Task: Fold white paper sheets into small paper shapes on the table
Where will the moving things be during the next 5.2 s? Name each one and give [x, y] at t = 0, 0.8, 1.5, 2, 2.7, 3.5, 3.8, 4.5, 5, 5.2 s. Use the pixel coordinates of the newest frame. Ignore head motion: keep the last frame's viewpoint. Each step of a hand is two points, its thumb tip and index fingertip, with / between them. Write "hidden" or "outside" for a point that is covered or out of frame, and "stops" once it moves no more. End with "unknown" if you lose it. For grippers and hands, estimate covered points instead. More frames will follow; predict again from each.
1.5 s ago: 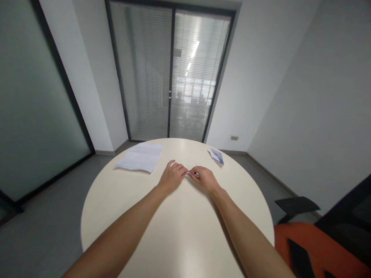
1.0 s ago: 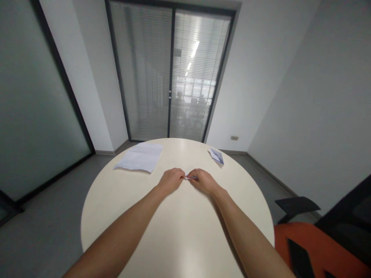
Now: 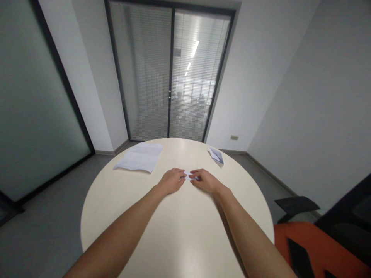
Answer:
small folded white paper shape: [188, 177] [189, 176] [190, 174] [188, 171] [205, 148] [209, 147] [209, 148] [211, 151] [210, 151] [217, 155]
left hand: [184, 179]/[187, 176] [182, 177]/[184, 174] [182, 176]/[184, 174] [181, 173]/[182, 170] [177, 174]/[175, 166] [176, 173]/[175, 166] [176, 172]/[175, 166] [176, 172]/[175, 166] [174, 171]/[174, 164] [164, 166]/[163, 159]
right hand: [192, 181]/[188, 179] [197, 182]/[193, 177] [198, 177]/[194, 174] [196, 172]/[194, 172] [214, 155]/[214, 155] [218, 153]/[219, 154] [217, 153]/[219, 154] [218, 158]/[220, 158] [215, 160]/[220, 152] [209, 160]/[215, 152]

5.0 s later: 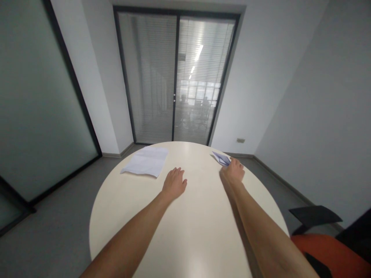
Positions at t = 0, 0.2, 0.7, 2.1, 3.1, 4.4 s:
small folded white paper shape: [224, 160] [233, 165] stops
white paper sheet: [147, 161] [147, 161] [149, 165] [153, 163] [201, 177] [202, 196]
left hand: [185, 179]/[183, 171] [174, 174]/[172, 166] [162, 173]/[161, 174] [164, 174]/[163, 176] [195, 194]/[195, 192] [198, 194]/[197, 182]
right hand: [226, 167]/[231, 159] [220, 167]/[226, 159] [214, 180]/[212, 178] [213, 181]/[209, 178] [210, 175]/[209, 168] [197, 185]/[193, 179]

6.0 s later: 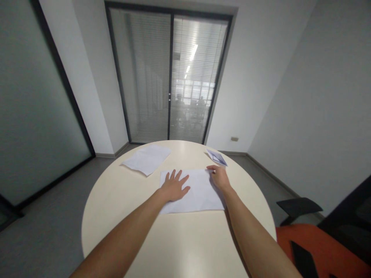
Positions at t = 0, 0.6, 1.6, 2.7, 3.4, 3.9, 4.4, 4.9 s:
white paper sheet: [191, 190] [189, 186] [188, 184] [187, 181] [187, 179] [188, 178] [189, 172] [189, 162]
left hand: [190, 187]/[188, 176] [184, 179]/[181, 171] [189, 184]/[185, 174] [182, 180]/[180, 172] [179, 177]/[179, 173] [173, 171]/[175, 171] [171, 165]/[175, 164] [171, 165]/[176, 164]
right hand: [213, 173]/[207, 168] [188, 178]/[189, 171] [200, 174]/[205, 169] [195, 180]/[194, 172] [195, 178]/[194, 177] [201, 175]/[200, 170] [205, 166]/[207, 167] [209, 168]/[211, 169]

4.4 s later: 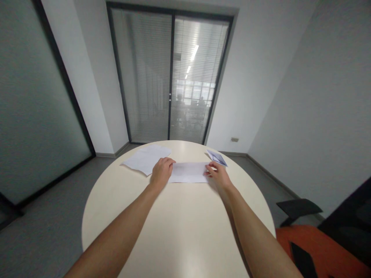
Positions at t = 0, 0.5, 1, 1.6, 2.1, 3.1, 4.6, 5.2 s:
white paper sheet: [189, 172] [189, 162] [192, 179] [193, 185] [188, 182] [188, 181] [185, 181] [188, 182]
left hand: [171, 165]/[175, 164] [170, 165]/[176, 164] [179, 173]/[178, 178] [187, 190]/[190, 178] [186, 182]/[183, 173] [179, 177]/[180, 169] [177, 175]/[178, 174] [183, 179]/[185, 176]
right hand: [205, 166]/[207, 168] [209, 168]/[211, 169] [206, 175]/[204, 170] [201, 176]/[197, 169] [191, 179]/[192, 171] [196, 177]/[198, 170] [192, 182]/[190, 174] [195, 179]/[193, 173]

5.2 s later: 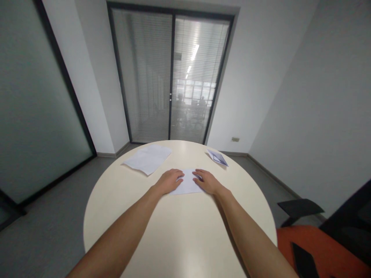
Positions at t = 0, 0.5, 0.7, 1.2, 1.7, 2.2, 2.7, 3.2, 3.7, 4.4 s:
white paper sheet: [188, 181] [189, 180] [188, 179] [187, 183] [186, 183] [187, 181] [187, 179] [184, 173] [184, 171] [189, 169]
left hand: [182, 179]/[185, 176] [189, 191]/[189, 179] [189, 190]/[188, 178] [189, 188]/[190, 182] [189, 188]/[190, 177] [189, 186]/[185, 172] [188, 188]/[187, 175] [184, 180]/[180, 171] [185, 182]/[184, 175] [179, 172]/[180, 172]
right hand: [194, 179]/[193, 173] [195, 177]/[194, 172] [193, 179]/[191, 173] [189, 181]/[186, 173] [189, 182]/[187, 173] [189, 181]/[189, 171] [193, 179]/[192, 172] [190, 183]/[187, 174] [189, 184]/[188, 175] [201, 171]/[201, 172]

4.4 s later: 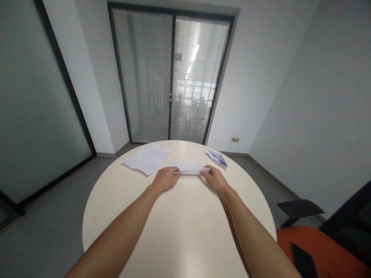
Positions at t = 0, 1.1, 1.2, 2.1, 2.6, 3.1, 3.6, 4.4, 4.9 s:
white paper sheet: [189, 169] [192, 172] [190, 173] [193, 181] [192, 183] [187, 177] [186, 174] [184, 171] [183, 171]
left hand: [180, 173]/[180, 172] [175, 165]/[176, 161] [174, 166]/[175, 162] [188, 184]/[189, 185] [184, 183]/[185, 175] [180, 178]/[179, 171] [182, 180]/[181, 173] [182, 180]/[181, 173] [176, 175]/[168, 167]
right hand: [201, 172]/[201, 172] [209, 163]/[209, 162] unknown

